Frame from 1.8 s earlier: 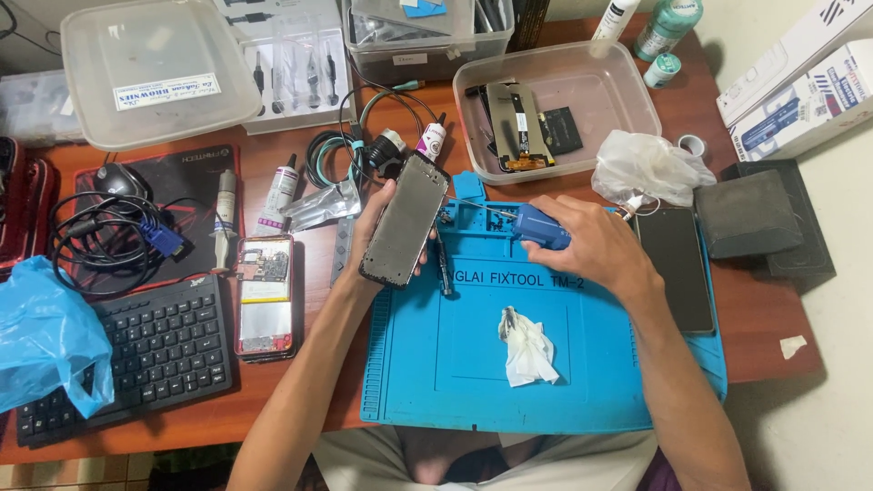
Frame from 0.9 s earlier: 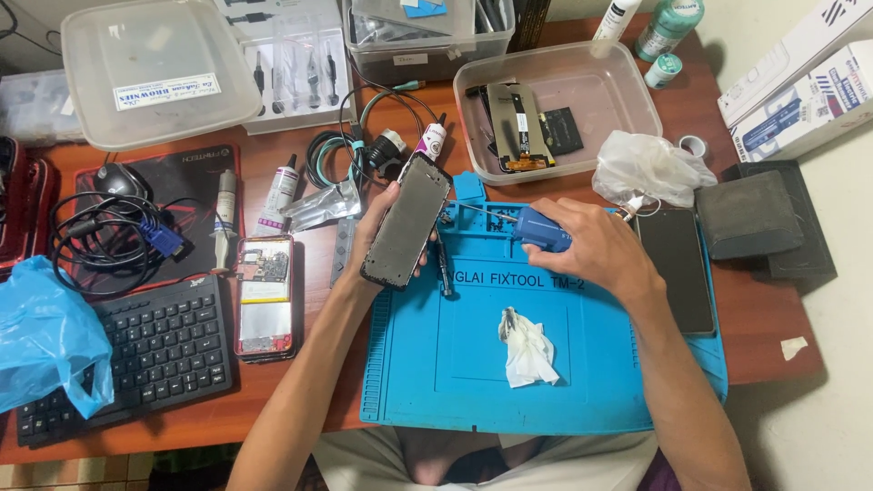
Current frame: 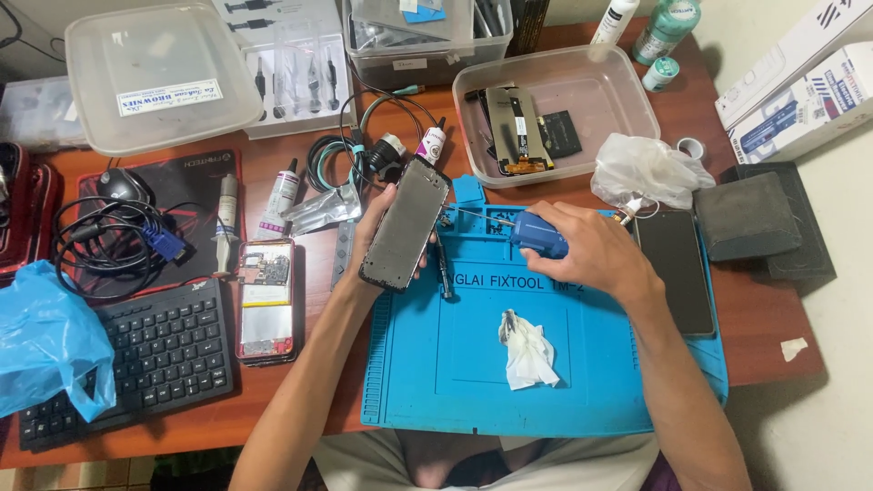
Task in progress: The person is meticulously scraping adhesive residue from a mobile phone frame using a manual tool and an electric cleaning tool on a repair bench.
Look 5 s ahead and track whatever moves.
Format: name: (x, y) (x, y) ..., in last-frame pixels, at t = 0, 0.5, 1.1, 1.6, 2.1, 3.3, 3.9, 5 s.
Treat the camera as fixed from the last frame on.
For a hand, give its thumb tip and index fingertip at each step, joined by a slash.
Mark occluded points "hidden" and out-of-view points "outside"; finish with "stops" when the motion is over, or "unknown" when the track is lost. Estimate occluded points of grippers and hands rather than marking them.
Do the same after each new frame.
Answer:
grey phone frame: (405, 224) (405, 224) (404, 223) (402, 222) (403, 223) (406, 220) (404, 219) (422, 214)
left hand: (390, 182)/(431, 210) (385, 181)/(428, 209) (388, 183)/(430, 211) (385, 181)/(426, 210) (385, 180)/(429, 209) (380, 179)/(431, 207) (379, 178)/(430, 205) (403, 175)/(428, 189)
right hand: (514, 259)/(527, 218) (516, 255)/(527, 215) (519, 253)/(533, 212) (511, 266)/(523, 220) (512, 269)/(524, 221) (513, 262)/(523, 218) (512, 267)/(522, 222) (513, 244)/(502, 225)

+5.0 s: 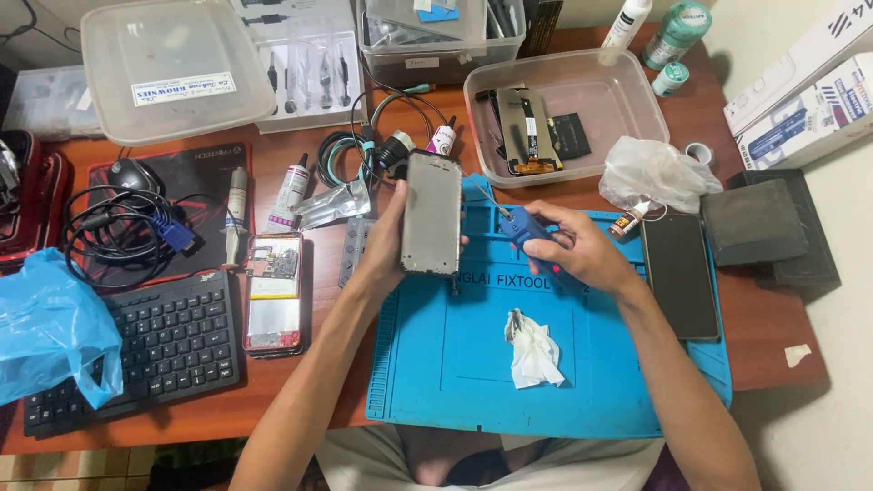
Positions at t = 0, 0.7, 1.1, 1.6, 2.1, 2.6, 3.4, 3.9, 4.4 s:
grey phone frame: (432, 213) (506, 248) stops
blue electric glue remover: (532, 237) (541, 240) (537, 245) (549, 250) (576, 235) (558, 221) stops
silvery plastic packet: (334, 205) (334, 205) (334, 205) (334, 205) (334, 205) (334, 205) (310, 216) (276, 190) (260, 206)
left hand: (416, 173)/(438, 188) (459, 218)/(459, 186) (456, 214)/(454, 204) (454, 235)/(451, 234) (418, 217)/(418, 221) (437, 214)/(428, 221) (368, 185)/(362, 183) (299, 178)/(291, 159) (369, 190)/(351, 179)
right hand: (522, 244)/(512, 226) (518, 242)/(517, 227) (518, 264)/(524, 225) (534, 277)/(527, 237) (561, 261)/(553, 225) (543, 214)/(541, 214) (528, 222)/(538, 215) stops

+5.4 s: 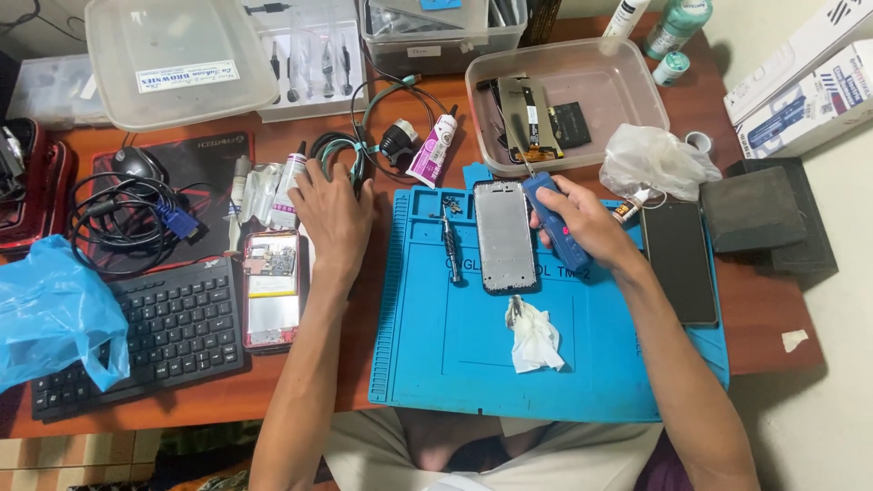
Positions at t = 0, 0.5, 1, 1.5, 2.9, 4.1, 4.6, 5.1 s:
grey phone frame: (505, 236) (505, 236) (506, 234) (483, 190) (404, 192) (409, 195) stops
blue electric glue remover: (554, 218) (588, 189) (596, 184) (596, 185) (594, 201) stops
metal precision screwdriver: (452, 250) (452, 250) (452, 250) (452, 250) (523, 215) (496, 234) (490, 244) (499, 243)
left hand: (366, 182)/(345, 181) (470, 215)/(445, 227) (506, 249)/(471, 241) (476, 204)/(469, 210) (430, 197)/(434, 178) (451, 202)/(446, 190) (446, 211)/(443, 192) (445, 212)/(443, 197)
right hand: (539, 191)/(528, 197) (561, 185)/(593, 163) (570, 188)/(614, 160) (573, 179)/(622, 142) (504, 217)/(503, 212) (482, 240)/(487, 228) (473, 246)/(479, 237) (479, 240)/(491, 236)

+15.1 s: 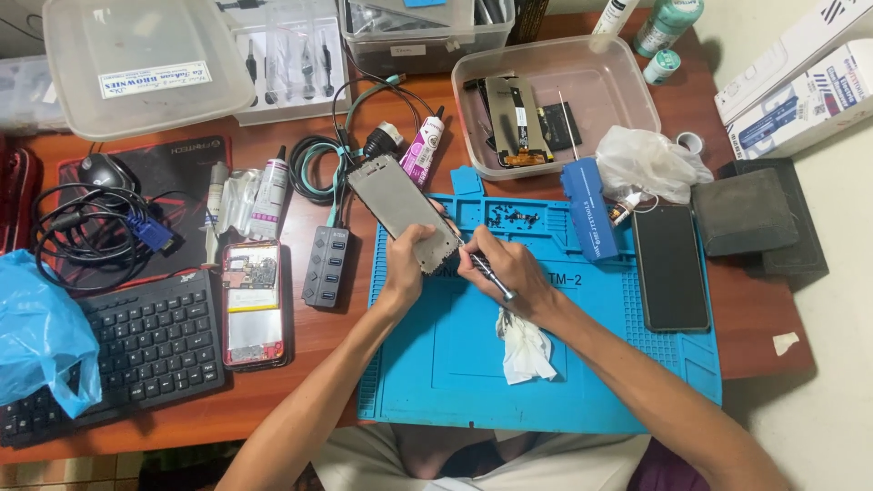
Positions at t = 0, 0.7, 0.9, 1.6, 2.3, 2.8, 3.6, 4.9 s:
left hand: (431, 230)/(436, 212) (414, 227)/(422, 205) (415, 223)/(417, 210) (426, 225)/(426, 218) (428, 232)/(429, 219) (431, 229)/(431, 216) (436, 233)/(440, 215) (433, 238)/(438, 215)
right hand: (461, 255)/(467, 258) (467, 253)/(480, 244) (464, 255)/(477, 248) (456, 260)/(466, 258) (463, 261)/(471, 263) stops

